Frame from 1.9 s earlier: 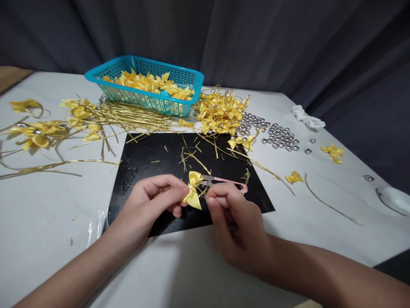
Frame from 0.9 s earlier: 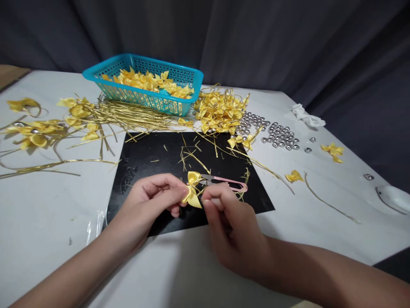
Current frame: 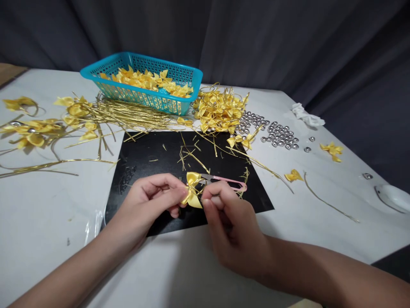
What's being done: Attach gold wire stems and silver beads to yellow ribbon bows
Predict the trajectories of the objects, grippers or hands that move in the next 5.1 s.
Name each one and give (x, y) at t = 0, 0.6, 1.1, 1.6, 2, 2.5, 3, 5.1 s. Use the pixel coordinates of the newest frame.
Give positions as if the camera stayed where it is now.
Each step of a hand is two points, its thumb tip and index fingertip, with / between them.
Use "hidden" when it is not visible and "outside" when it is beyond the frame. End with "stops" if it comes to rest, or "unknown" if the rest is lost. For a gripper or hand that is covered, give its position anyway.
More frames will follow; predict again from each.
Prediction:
yellow ribbon bow: (192, 189) (193, 191) (197, 197) (196, 195) (190, 193) (188, 192) (194, 200) (193, 197)
thin gold thread: (199, 192) (199, 195) hidden hidden hidden (197, 205) (200, 198) hidden
left hand: (189, 190)/(185, 199) (190, 191)/(186, 200) (196, 197)/(194, 205) (194, 196)/(192, 204) (189, 191)/(188, 200) (187, 191)/(185, 200) (192, 198)/(189, 210) (191, 202)/(188, 208)
right hand: (203, 205)/(203, 208) (205, 206)/(204, 208) (203, 205)/(200, 205) (203, 205)/(198, 205) (198, 206)/(196, 207) (208, 217)/(202, 226) (201, 212)/(195, 217) unknown

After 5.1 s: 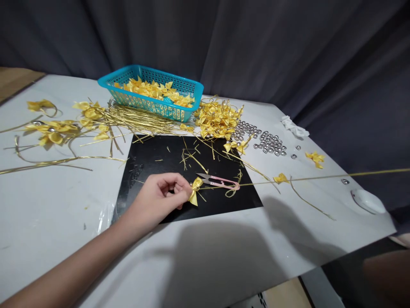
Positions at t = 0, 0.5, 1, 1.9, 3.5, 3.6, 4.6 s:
thin gold thread: hidden hidden hidden (206, 195) (217, 199) (210, 198) (210, 197)

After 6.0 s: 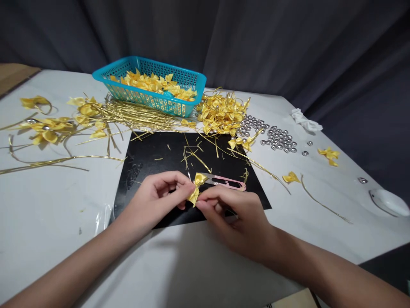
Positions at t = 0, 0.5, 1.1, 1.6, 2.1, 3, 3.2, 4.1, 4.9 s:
yellow ribbon bow: (196, 188) (201, 188) (201, 186) (201, 191) (200, 190) (198, 194) (188, 185) (198, 194) (192, 191)
thin gold thread: (199, 196) hidden hidden hidden hidden hidden (203, 194) (218, 203) (211, 187)
left hand: (196, 185)/(192, 199) (201, 189)/(199, 201) (205, 194)/(201, 200) (204, 192)/(199, 205) (205, 191)/(198, 206) (199, 190)/(193, 208) (187, 180)/(184, 194) (194, 196)/(190, 208) (192, 185)/(187, 200)
right hand: (202, 203)/(196, 207) (204, 196)/(200, 207) (206, 194)/(201, 199) (205, 200)/(204, 209) (204, 201)/(202, 210) (201, 203)/(199, 212) (209, 187)/(208, 200) (219, 170)/(224, 182) (208, 164)/(206, 168)

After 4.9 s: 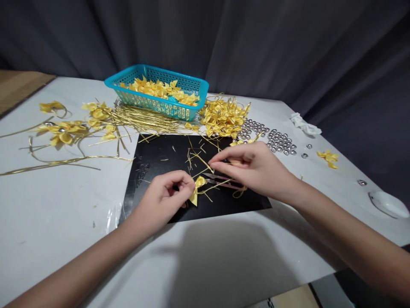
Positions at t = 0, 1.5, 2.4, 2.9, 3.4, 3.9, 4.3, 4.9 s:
yellow ribbon bow: (197, 189) (202, 187) (190, 175) (204, 187) (220, 175) (234, 164) (234, 158) (234, 162)
thin gold thread: (215, 186) (209, 199) (230, 174) (233, 164) (237, 181) hidden hidden hidden
left hand: (197, 184)/(192, 197) (200, 186)/(202, 196) (192, 171)/(188, 184) (206, 184)/(199, 191) (224, 171)/(215, 178) (235, 160)/(231, 167) (237, 161)/(230, 158) (240, 159)/(235, 164)
right hand: (212, 164)/(209, 168) (210, 186)/(209, 193) (288, 134)/(288, 134) (337, 92)/(337, 97) (252, 142)/(243, 148) (237, 164)/(239, 163) (238, 162)/(244, 166) (234, 166)/(239, 171)

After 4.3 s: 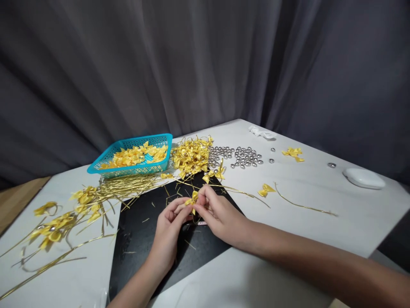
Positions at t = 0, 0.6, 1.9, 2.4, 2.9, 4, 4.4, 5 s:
yellow ribbon bow: (193, 201) (195, 205) (192, 207) (192, 209) (192, 211) (199, 211) (197, 210) (191, 212)
thin gold thread: hidden hidden hidden hidden hidden (191, 205) (192, 194) (193, 209)
left hand: (195, 204)/(194, 200) (196, 202)/(197, 205) (192, 204)/(194, 206) (193, 206)/(194, 209) (191, 205)/(192, 207) (200, 208)/(199, 214) (197, 207)/(197, 214) (192, 206)/(192, 212)
right hand: (197, 204)/(201, 207) (197, 208)/(201, 211) (198, 210)/(197, 210) (197, 211)/(195, 209) (195, 209)/(191, 207) (195, 202)/(193, 206) (192, 185)/(192, 187) (197, 209)/(194, 214)

